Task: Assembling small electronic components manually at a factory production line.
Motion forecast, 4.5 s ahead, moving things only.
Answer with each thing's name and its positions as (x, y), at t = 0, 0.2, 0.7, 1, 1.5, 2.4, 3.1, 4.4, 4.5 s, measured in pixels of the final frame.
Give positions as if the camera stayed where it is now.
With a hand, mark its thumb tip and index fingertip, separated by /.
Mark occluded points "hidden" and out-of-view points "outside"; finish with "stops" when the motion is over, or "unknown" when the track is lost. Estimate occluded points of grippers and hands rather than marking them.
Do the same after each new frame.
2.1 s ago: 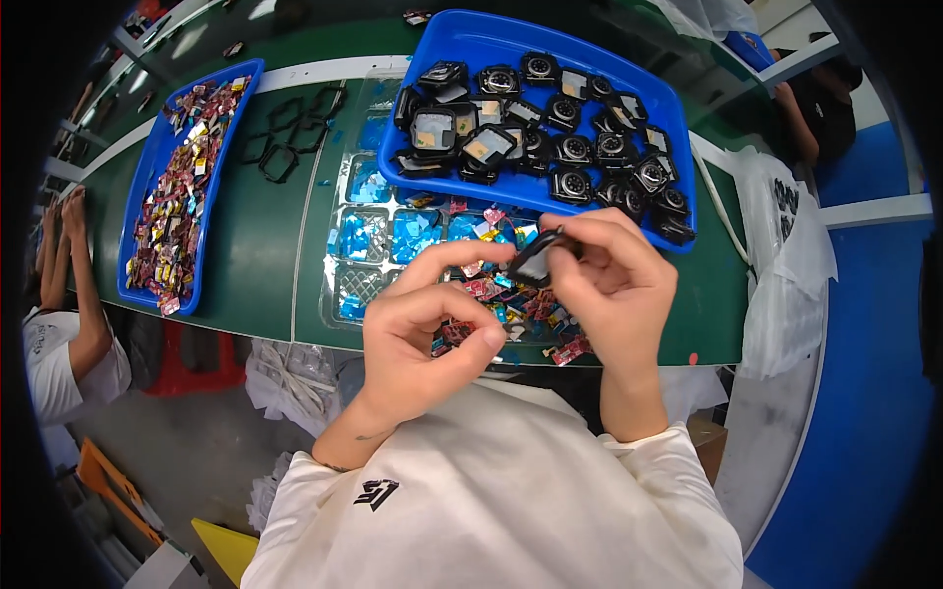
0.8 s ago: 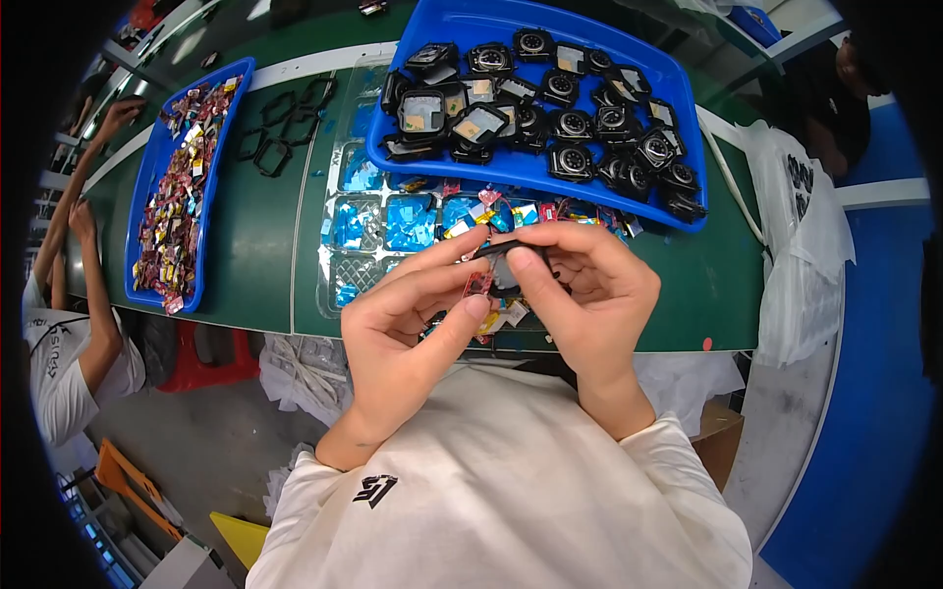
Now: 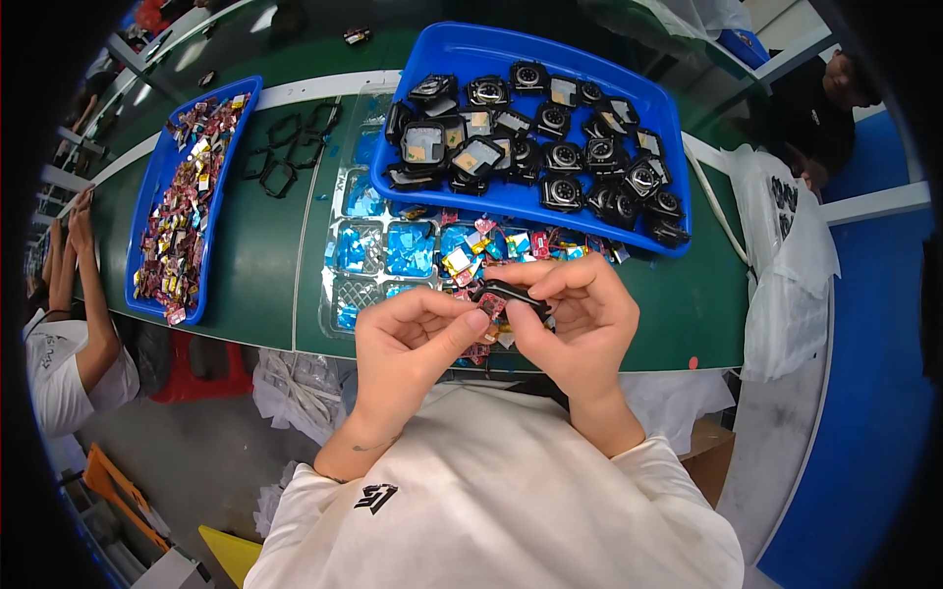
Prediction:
black smartwatch case: (511, 299) (512, 303) (567, 181) (615, 49) hidden hidden hidden hidden hidden
red circuit board with battery: (491, 306) (490, 304) (566, 196) (608, 51) hidden hidden hidden hidden hidden
red circuit board with battery: hidden hidden hidden hidden hidden (423, 287) (472, 321) (480, 332) (471, 332)
left hand: (476, 318)/(474, 307) (483, 319)/(461, 303) (478, 308)/(471, 283) (441, 296)/(441, 278) (391, 307)/(395, 285) (399, 278)/(405, 256) (459, 338)/(451, 321) (483, 330)/(484, 321) (470, 328)/(470, 321)
right hand: (507, 309)/(536, 288) (505, 317)/(539, 291) (583, 161)/(578, 155) (626, 44)/(629, 49) (621, 77)/(623, 65) (476, 289)/(470, 256) (497, 321)/(496, 312) (513, 291)/(520, 276) (525, 283)/(530, 263)

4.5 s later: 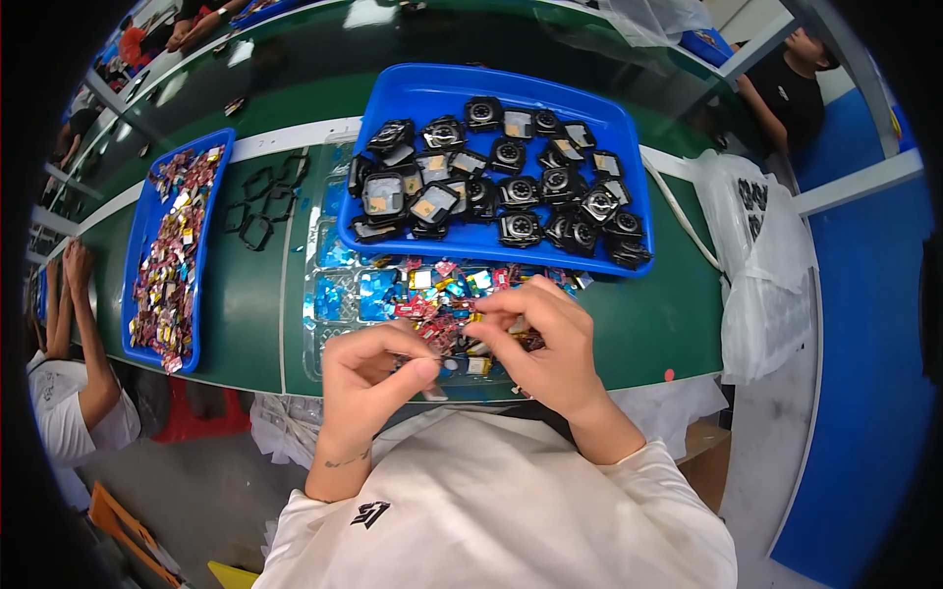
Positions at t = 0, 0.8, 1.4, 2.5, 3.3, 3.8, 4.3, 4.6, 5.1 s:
black smartwatch case: (623, 225) (654, 248) (455, 329) (444, 329) (485, 338) (492, 362) (552, 47) (542, 71) (527, 68)
red circuit board with battery: (436, 371) (416, 372) (408, 357) (427, 343) (457, 343) (482, 365) (548, 52) (533, 74) (521, 72)
left hand: (435, 368)/(434, 361) (434, 377)/(431, 367) (440, 357)/(438, 348) (439, 342)/(437, 331) (444, 360)/(443, 345) (449, 369)/(415, 365) (263, 323)/(274, 329) (269, 323)/(281, 333) (327, 314)/(327, 299)
right hand: (486, 319)/(488, 301) (666, 249)/(666, 221) (459, 347)/(442, 299) (462, 339)/(443, 304) (480, 336)/(474, 308) (507, 349)/(506, 324) (562, 47)/(568, 54) (544, 66)/(551, 75) (633, 221)/(607, 212)

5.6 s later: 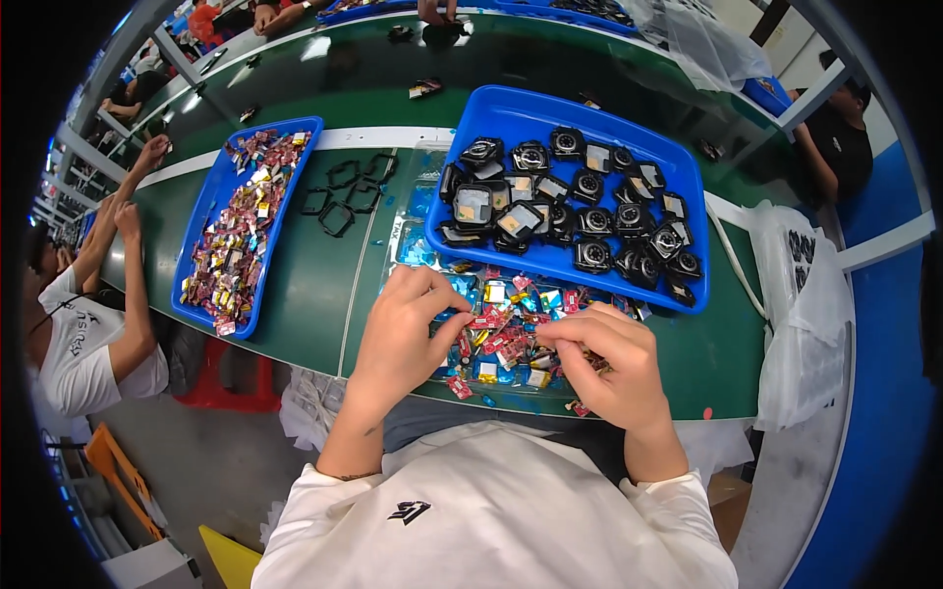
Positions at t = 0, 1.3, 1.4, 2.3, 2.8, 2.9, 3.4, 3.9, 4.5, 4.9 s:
black smartwatch case: (666, 240) (666, 240) (666, 240) (666, 240) (666, 240) (666, 240) (669, 244) (551, 321) (539, 326) (555, 321)
red circuit board with battery: (483, 320) (515, 330) (517, 331) (498, 356) (497, 365) (483, 356) (479, 376) (496, 360) (500, 342) (524, 342)
left hand: (461, 319)/(460, 305) (497, 334)/(486, 317) (495, 332)/(482, 321) (520, 365)/(518, 359) (519, 377)/(518, 373) (505, 368)/(504, 364) (504, 382)/(500, 377) (524, 362)/(522, 355) (520, 329)/(520, 324) (526, 335)/(524, 325)
right hand: (564, 341)/(551, 332) (526, 341)/(527, 320) (532, 340)/(534, 323) (554, 359)/(550, 357) (551, 345)/(554, 342) (556, 346)/(561, 338) (672, 251)/(691, 234) (558, 332)/(572, 278) (540, 343)/(535, 303) (559, 318)/(553, 291)

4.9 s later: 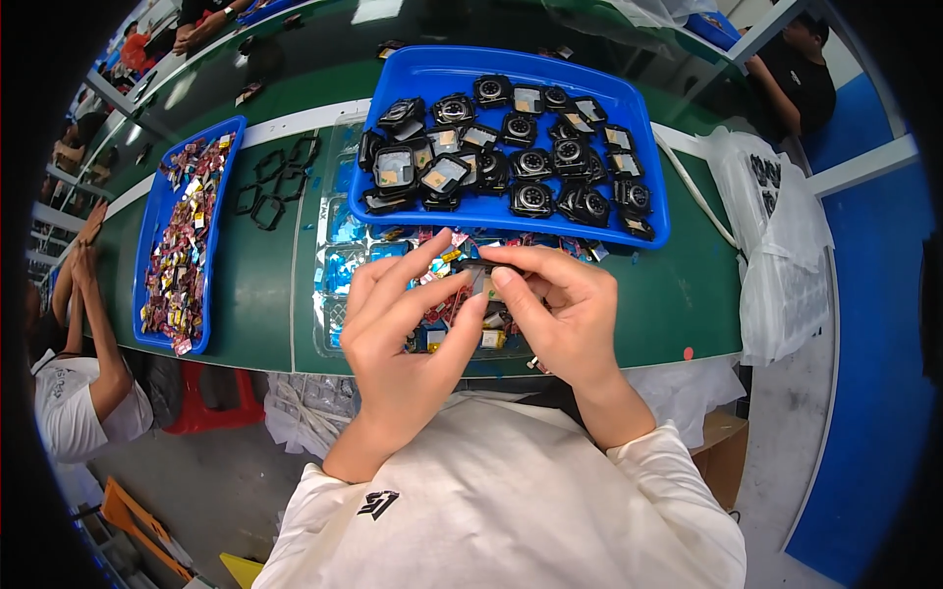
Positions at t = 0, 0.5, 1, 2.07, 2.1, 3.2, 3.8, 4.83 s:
black smartwatch case: (489, 277) (495, 282) (507, 292) (587, 172) (600, 134) (635, 84) (635, 84) hidden
red circuit board with battery: (449, 305) (470, 295) (474, 309) (576, 187) (588, 141) (639, 88) (639, 88) hidden
red circuit board with battery: hidden hidden hidden hidden hidden hidden (462, 313) (477, 341)
left hand: (467, 297)/(462, 286) (465, 315)/(452, 307) (465, 326)/(461, 318) (423, 304)/(417, 280) (403, 300)/(402, 281) (428, 282)/(429, 241) (465, 333)/(446, 292) (450, 370)/(430, 357)
right hand: (500, 273)/(488, 245) (498, 278)/(492, 243) (503, 294)/(503, 273) (595, 216)/(579, 193) (621, 162)/(606, 138) (652, 262)/(636, 267) (467, 340)/(480, 308) (489, 341)/(491, 328)

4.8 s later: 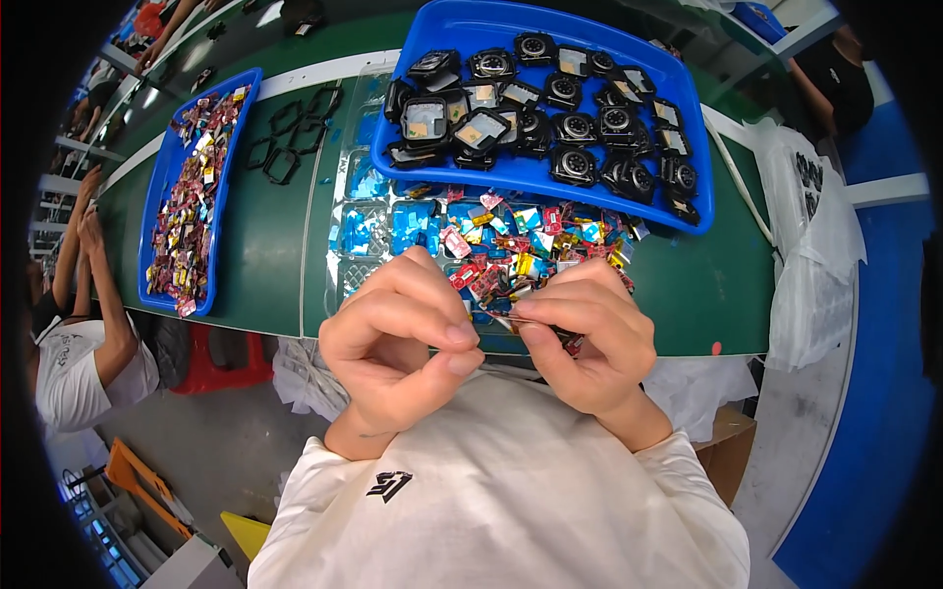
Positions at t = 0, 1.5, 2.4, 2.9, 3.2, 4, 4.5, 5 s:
black smartwatch case: (684, 208) (684, 208) (684, 208) (684, 208) (684, 208) (684, 208) (661, 230) (567, 263)
red circuit board with battery: (508, 318) (511, 347) (499, 314) (481, 327) (492, 333) (471, 342) (464, 343) (462, 321)
left hand: (479, 351)/(458, 337) (525, 397)/(503, 391) (491, 325)/(471, 314) (513, 329)/(509, 316) (518, 343)/(517, 331) (485, 347)/(483, 341) (492, 353)/(487, 344) (500, 330)/(493, 320)
right hand: (521, 319)/(526, 305) (516, 343)/(525, 326) (536, 322)/(543, 288) (541, 335)/(553, 318) (545, 336)/(550, 324) (668, 266)/(678, 266) (665, 251)/(677, 240) (560, 263)/(579, 199)

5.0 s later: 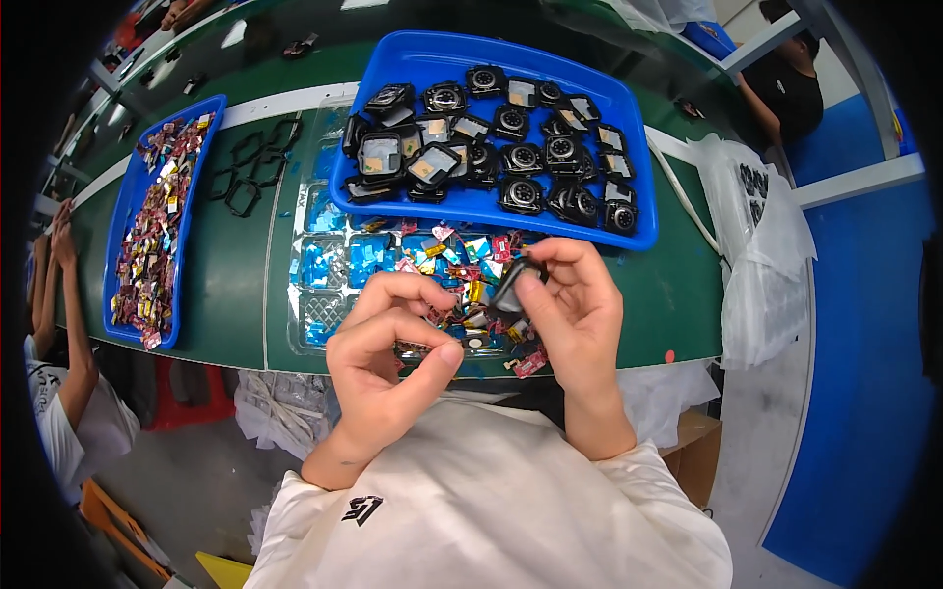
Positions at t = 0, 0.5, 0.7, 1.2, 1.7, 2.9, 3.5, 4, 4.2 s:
black smartwatch case: (516, 287) (479, 288) (477, 288) (493, 281) (506, 281) (560, 264) (683, 161) (721, 128) hidden
red circuit board with battery: (420, 348) (424, 310) (421, 305) (450, 299) (474, 288) (535, 278) (678, 168) (725, 132) hidden
left hand: (456, 354)/(449, 345) (462, 298)/(458, 292) (462, 294)/(459, 286) (465, 296)/(464, 275) (463, 311)/(462, 295) (370, 314)/(375, 294) (248, 310)/(249, 290) (258, 293)/(256, 279) (265, 291)/(259, 277)
right hand: (510, 287)/(525, 227) (484, 293)/(485, 246) (481, 290)/(484, 247) (502, 269)/(505, 243) (496, 278)/(508, 257) (598, 287)/(588, 246) (717, 121)/(723, 117) (734, 106)/(738, 106) (717, 134)/(717, 107)

